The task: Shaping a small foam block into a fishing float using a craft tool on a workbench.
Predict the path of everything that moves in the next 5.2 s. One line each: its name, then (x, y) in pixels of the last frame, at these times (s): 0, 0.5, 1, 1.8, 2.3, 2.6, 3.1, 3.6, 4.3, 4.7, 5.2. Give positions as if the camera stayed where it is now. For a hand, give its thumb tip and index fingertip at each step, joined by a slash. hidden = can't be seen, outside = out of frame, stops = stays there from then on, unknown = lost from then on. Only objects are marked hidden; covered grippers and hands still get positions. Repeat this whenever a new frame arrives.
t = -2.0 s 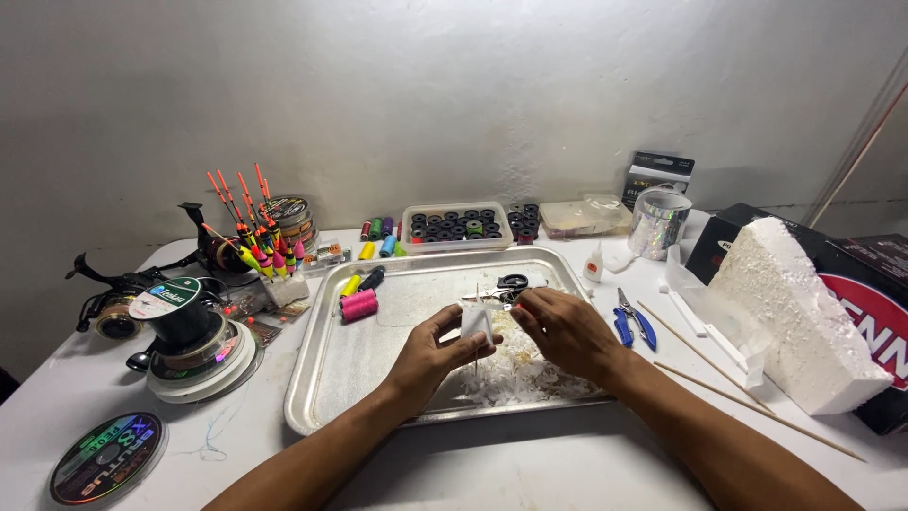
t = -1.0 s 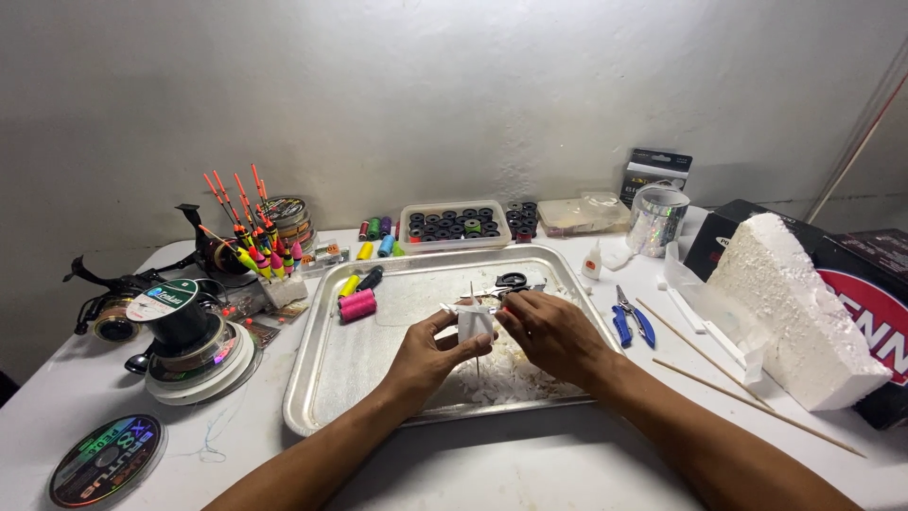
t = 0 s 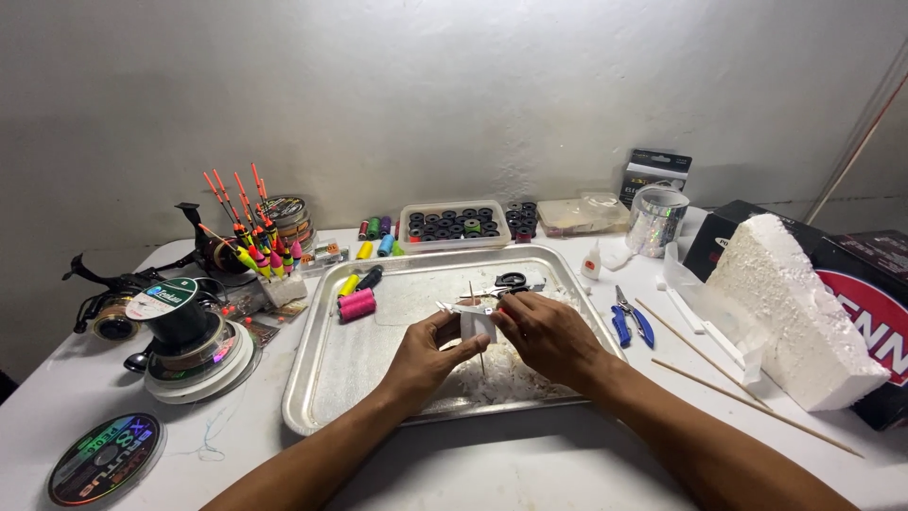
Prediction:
right hand: (493, 315)/(506, 321) (500, 315)/(511, 321) (491, 331)/(505, 332) (505, 326)/(512, 322) (500, 332)/(512, 330) (501, 329)/(512, 325) (510, 321)/(517, 319) (503, 329)/(509, 324) (508, 324)/(513, 320) (514, 317)/(523, 318) (507, 322)/(518, 321)

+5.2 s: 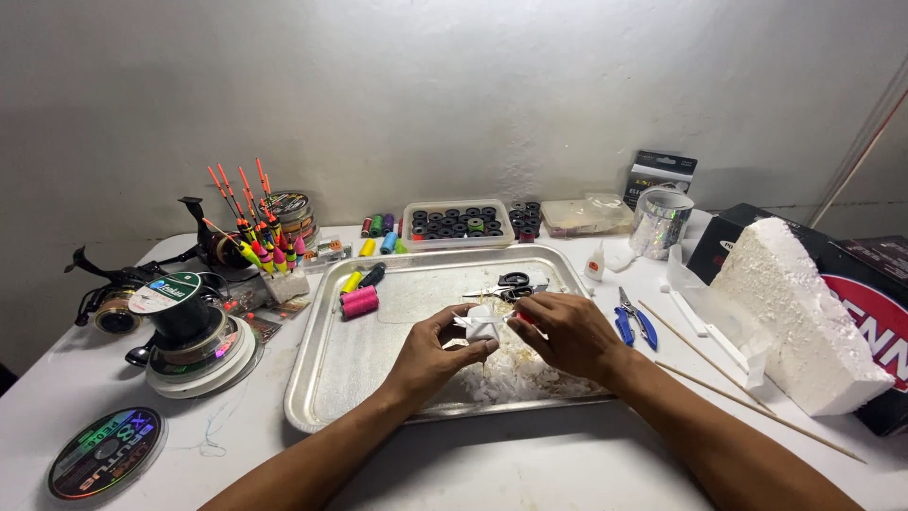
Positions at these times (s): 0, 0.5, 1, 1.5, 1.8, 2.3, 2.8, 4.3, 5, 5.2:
right hand: (511, 322)/(522, 322) (524, 314)/(533, 317) (499, 339)/(510, 336) (504, 333)/(516, 332) stops

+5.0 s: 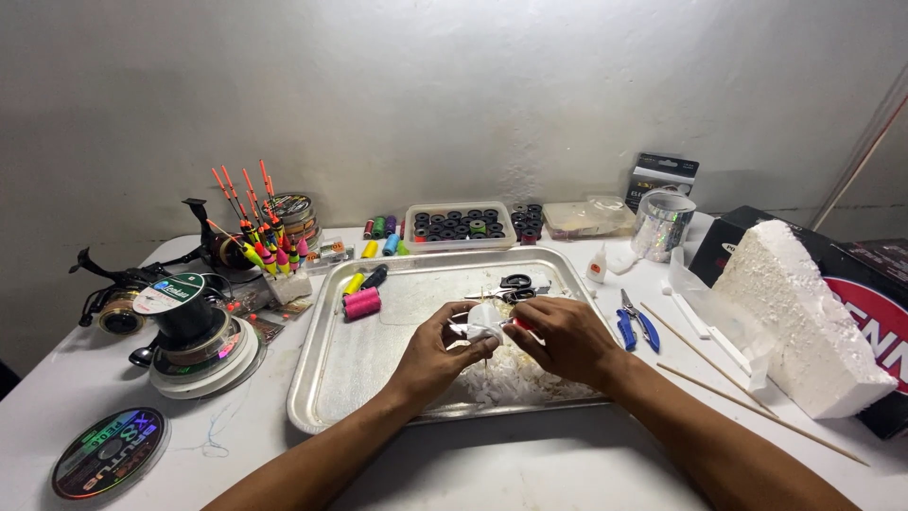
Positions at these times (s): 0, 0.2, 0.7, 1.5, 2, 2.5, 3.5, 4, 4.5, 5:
red-handled craft knife: (512, 324) (510, 323) (514, 320) (524, 311) (507, 320) (523, 296) (522, 300) (528, 294) (507, 323) (505, 326)
left hand: (498, 347)/(482, 314) (499, 347)/(484, 312) (497, 346)/(484, 313) (500, 347)/(486, 313) (497, 344)/(485, 311) (498, 352)/(486, 308) (483, 355)/(490, 302) (480, 330)/(468, 293) (481, 334)/(473, 301) (478, 339)/(472, 302)
right hand: (505, 328)/(520, 328) (505, 329)/(518, 331) (507, 322)/(519, 323) (519, 316)/(527, 321) (502, 324)/(513, 326) (507, 308)/(509, 306) (496, 317)/(497, 312) (518, 312)/(520, 309) (502, 327)/(508, 329) (501, 331)/(513, 332)

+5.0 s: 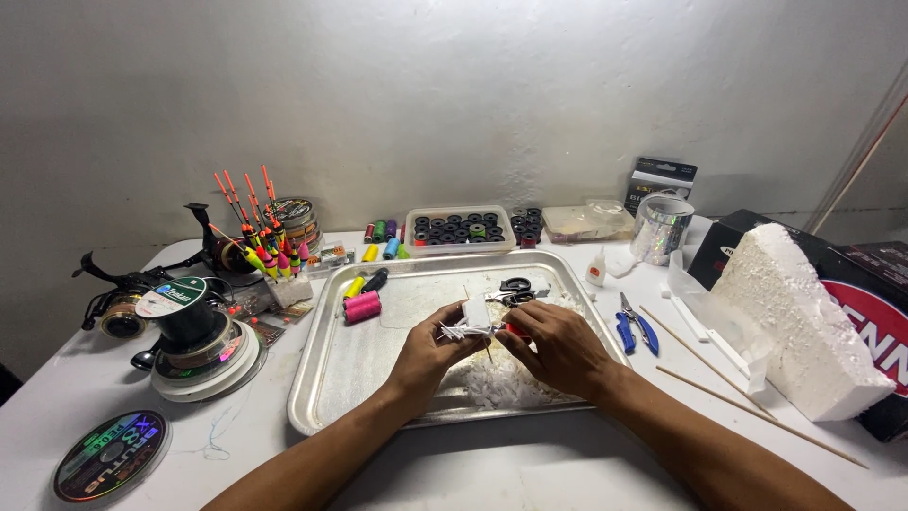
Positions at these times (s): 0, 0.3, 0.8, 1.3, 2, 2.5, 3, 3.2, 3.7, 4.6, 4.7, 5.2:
red-handled craft knife: (504, 329) (508, 326) (510, 324) (514, 320) (518, 316) (522, 310) (523, 309) (522, 310) (509, 319) (512, 319) (506, 321) (520, 307)
left hand: (477, 342)/(471, 306) (479, 341)/(471, 306) (483, 341)/(474, 304) (484, 338)/(476, 306) (490, 338)/(485, 306) (488, 340)/(486, 311) (491, 343)/(489, 316) (492, 346)/(488, 317) (493, 343)/(482, 308) stops
right hand: (500, 334)/(512, 336) (505, 329)/(513, 329) (505, 329)/(519, 331) (508, 327)/(522, 331) (510, 323)/(524, 327) (516, 316)/(529, 321) (515, 315)/(529, 322) (513, 313)/(525, 320) (505, 321)/(518, 327) (507, 319)/(517, 331) (500, 324)/(514, 329) (519, 311)/(529, 318)

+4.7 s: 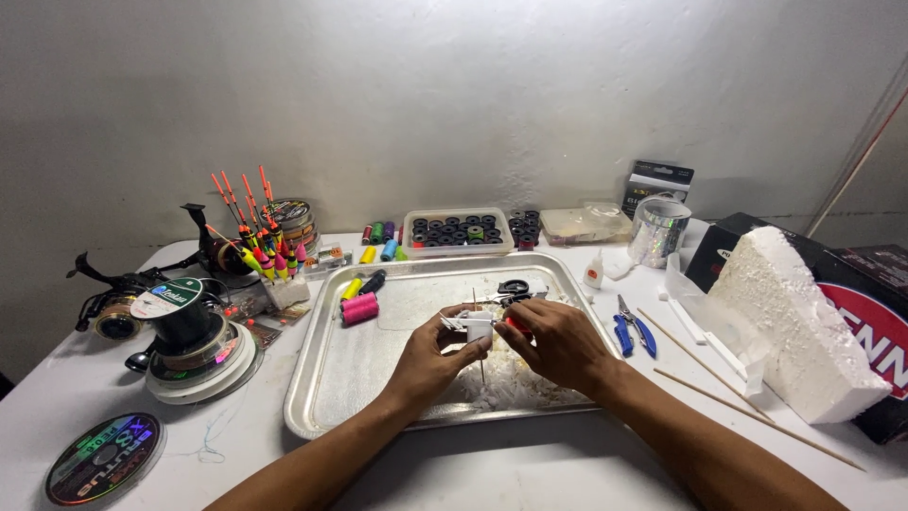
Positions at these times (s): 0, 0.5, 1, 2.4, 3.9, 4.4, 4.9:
red-handled craft knife: (504, 322) (519, 309) (506, 321) (514, 319) (503, 322) (511, 319) (525, 310)
right hand: (498, 325)/(512, 330) (517, 313)/(527, 319) (500, 323)/(512, 328) (511, 325)/(521, 334) (496, 326)/(510, 330) (503, 321)/(517, 327) (516, 313)/(531, 323)

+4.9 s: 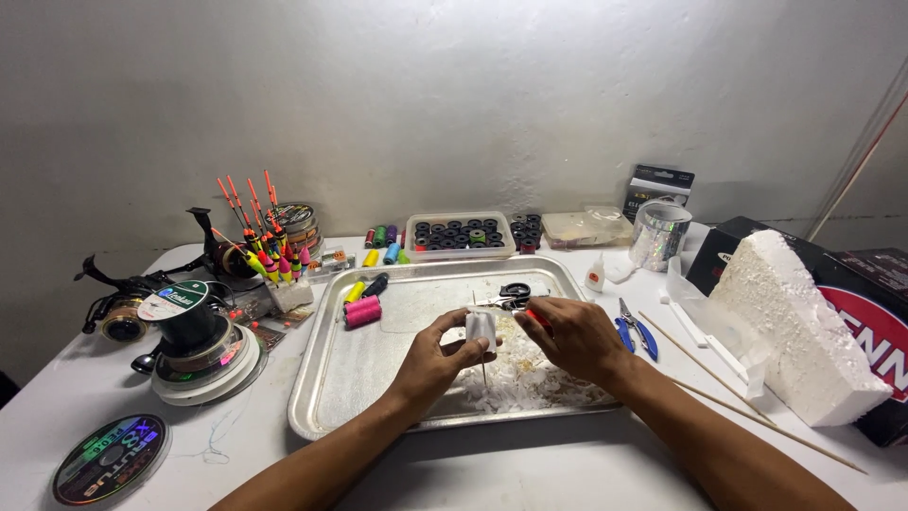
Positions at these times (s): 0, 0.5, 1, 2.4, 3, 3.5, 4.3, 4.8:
red-handled craft knife: (526, 312) (503, 323) (497, 325) (508, 319) (531, 311) (505, 325) stops
right hand: (518, 316)/(533, 325) (497, 327)/(507, 333) (495, 329)/(507, 334) (506, 322)/(519, 330) (526, 312)/(542, 325) (502, 328)/(513, 331) stops

